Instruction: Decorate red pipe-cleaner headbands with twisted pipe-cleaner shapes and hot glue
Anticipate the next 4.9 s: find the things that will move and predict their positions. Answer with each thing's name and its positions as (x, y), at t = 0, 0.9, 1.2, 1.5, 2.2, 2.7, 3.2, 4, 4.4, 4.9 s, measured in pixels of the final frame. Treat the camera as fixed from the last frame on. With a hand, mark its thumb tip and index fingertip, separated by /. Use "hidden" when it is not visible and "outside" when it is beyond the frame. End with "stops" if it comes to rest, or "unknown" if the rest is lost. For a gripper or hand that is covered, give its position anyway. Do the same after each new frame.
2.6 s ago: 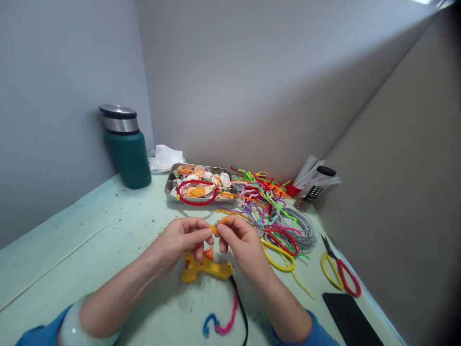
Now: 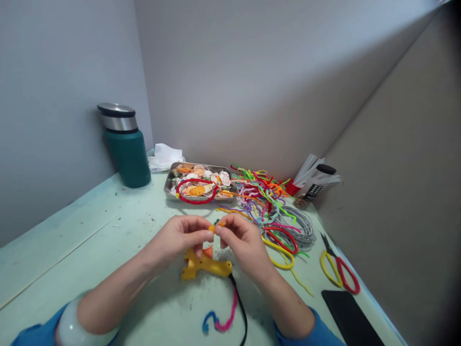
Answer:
small orange pipe-cleaner coil: (212, 229) (211, 241) (212, 229) (212, 227) (210, 238) (213, 225) (212, 236) (211, 229) (212, 229) (213, 244)
left hand: (216, 235)/(215, 237) (211, 243)/(209, 252) (218, 233)/(214, 237) (215, 228)/(212, 238) (208, 238)/(207, 249) (214, 225)/(212, 236) (215, 236)/(212, 245) (216, 232)/(212, 240) (214, 230)/(211, 238) (217, 244)/(212, 251)
right hand: (217, 227)/(219, 230) (215, 238)/(216, 244) (218, 224)/(219, 232) (219, 225)/(218, 230) (214, 233)/(215, 241) (218, 225)/(218, 231) (214, 230)/(217, 236) (215, 230)/(214, 230) (216, 231)/(215, 231) (213, 246)/(218, 249)

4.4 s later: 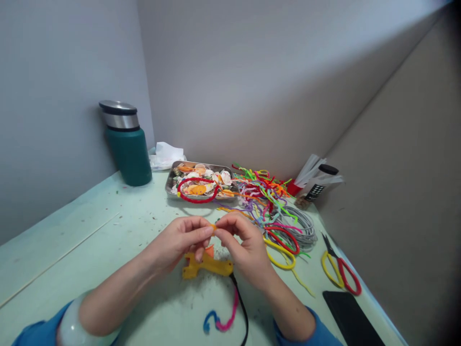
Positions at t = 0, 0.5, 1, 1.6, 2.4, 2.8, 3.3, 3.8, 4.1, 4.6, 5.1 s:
small orange pipe-cleaner coil: (214, 229) (215, 243) (212, 229) (212, 231) (199, 212) (184, 200) (184, 200) (182, 200) (183, 200) (184, 200) (186, 201)
left hand: (216, 230)/(213, 238) (218, 243)/(213, 251) (214, 229)/(210, 239) (214, 231)/(209, 241) (204, 216)/(201, 221) (187, 200)/(185, 204) (189, 199)/(183, 207) (189, 199)/(183, 206) (189, 199)/(184, 206) (187, 201)/(186, 201) (191, 201)/(186, 201)
right hand: (217, 230)/(217, 231) (215, 245)/(220, 249) (217, 231)/(218, 234) (219, 238)/(213, 235) (204, 214)/(203, 218) (199, 203)/(195, 200) (197, 202)/(193, 202) (200, 202)/(197, 197) (207, 270)/(212, 255) (210, 279)/(215, 261) (212, 272)/(218, 265)

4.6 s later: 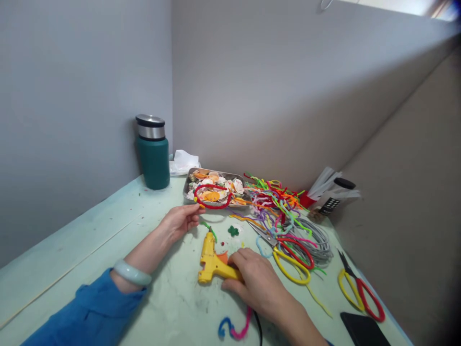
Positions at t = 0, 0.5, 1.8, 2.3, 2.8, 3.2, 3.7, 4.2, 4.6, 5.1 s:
small orange pipe-cleaner coil: (202, 206) (203, 207) (239, 245) (236, 251) (224, 226) (218, 217) stops
yellow hot glue gun: (212, 264) (213, 264) (260, 237) (259, 238) (257, 237) (251, 243) (248, 245) (248, 245) (248, 245) (239, 253)
left hand: (204, 207)/(203, 206) (207, 207)/(203, 206) (235, 249)/(241, 251) (240, 250)/(237, 251) (225, 227)/(223, 226) (217, 219)/(217, 217) (218, 220)/(218, 218) (220, 221)/(218, 219) (219, 219)/(218, 220) (216, 217)/(214, 218)
right hand: (224, 285)/(229, 267) (227, 278)/(232, 271) (241, 244)/(243, 238) (240, 249)/(242, 239) (247, 247)/(242, 243) (241, 254)/(238, 258) (238, 256)/(239, 261) (237, 257)/(241, 263) (237, 257)/(242, 263) (234, 264)/(244, 257)

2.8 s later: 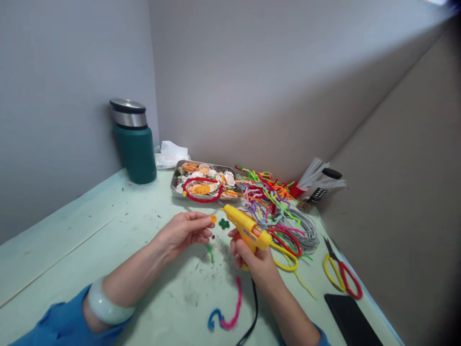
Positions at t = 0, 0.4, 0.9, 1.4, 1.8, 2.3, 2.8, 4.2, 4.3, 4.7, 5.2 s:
small orange pipe-cleaner coil: (213, 219) (207, 210) (207, 212) (207, 212) (207, 211) (204, 209) (196, 207) (202, 200) stops
yellow hot glue gun: (247, 229) (241, 235) (238, 237) (238, 237) (238, 238) (229, 245) (222, 255) stops
left hand: (214, 220)/(212, 220) (205, 213)/(206, 211) (207, 214)/(207, 212) (208, 214)/(207, 213) (207, 212)/(207, 213) (205, 211)/(203, 212) (199, 207)/(195, 210) (196, 214)/(205, 205) (197, 214)/(206, 205) (197, 212)/(206, 204) (201, 202)/(203, 200)
right hand: (236, 239)/(231, 236) (230, 247)/(227, 251) (227, 249)/(229, 254) (227, 249)/(231, 255) (227, 250)/(232, 255) (224, 256)/(235, 249) (207, 204)/(205, 199) (209, 207)/(206, 208) stops

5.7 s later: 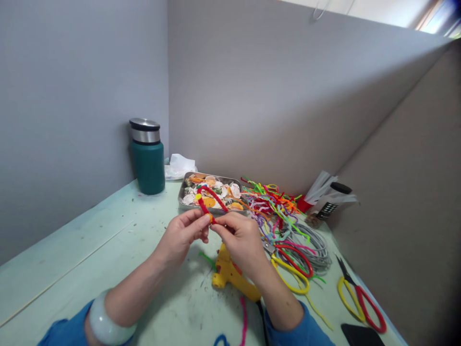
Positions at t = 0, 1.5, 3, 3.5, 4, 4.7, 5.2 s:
small orange pipe-cleaner coil: (210, 218) (203, 216) (246, 230) (244, 227) (234, 225) (213, 224) (212, 222)
red pipe-cleaner headband: (212, 204) (208, 196) (222, 224) (224, 211) (220, 209) (214, 202) (213, 204)
left hand: (211, 218)/(212, 220) (206, 216)/(208, 216) (196, 206)/(201, 213) (204, 210)/(212, 213) (213, 221)/(215, 222) (218, 226)/(219, 220) (198, 211)/(204, 211)
right hand: (215, 224)/(210, 228) (230, 208)/(228, 210) (245, 214)/(244, 213) (245, 211)/(245, 210) (241, 213)/(241, 209) (236, 210)/(237, 210) (233, 212)/(231, 210)

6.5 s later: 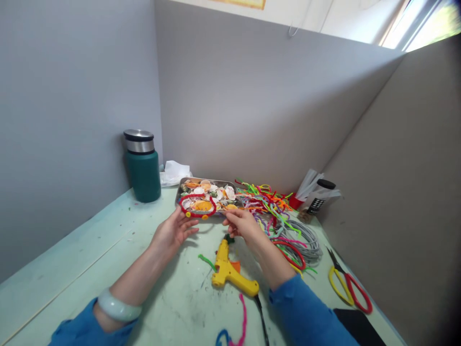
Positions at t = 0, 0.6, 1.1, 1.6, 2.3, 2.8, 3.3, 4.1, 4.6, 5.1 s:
purple pipe cleaner: hidden hidden hidden hidden (257, 215) (256, 218) (249, 208) (221, 223) (218, 227) (239, 246)
long orange pipe cleaner: hidden (238, 226) (238, 226) (238, 226) (238, 226) (251, 223) (258, 225) (251, 217) stops
left hand: (184, 208)/(189, 212) (192, 218)/(193, 219) (193, 217)/(194, 218) (195, 218)/(195, 217) (186, 211)/(193, 220) (174, 214)/(183, 221) unknown
right hand: (224, 214)/(224, 214) (236, 236)/(234, 238) (244, 230)/(240, 232) (242, 234)/(237, 234) (261, 231)/(258, 226) (265, 228)/(262, 229) (272, 224)/(265, 223) (254, 229)/(251, 232) (255, 226)/(251, 232) (260, 187)/(263, 183)

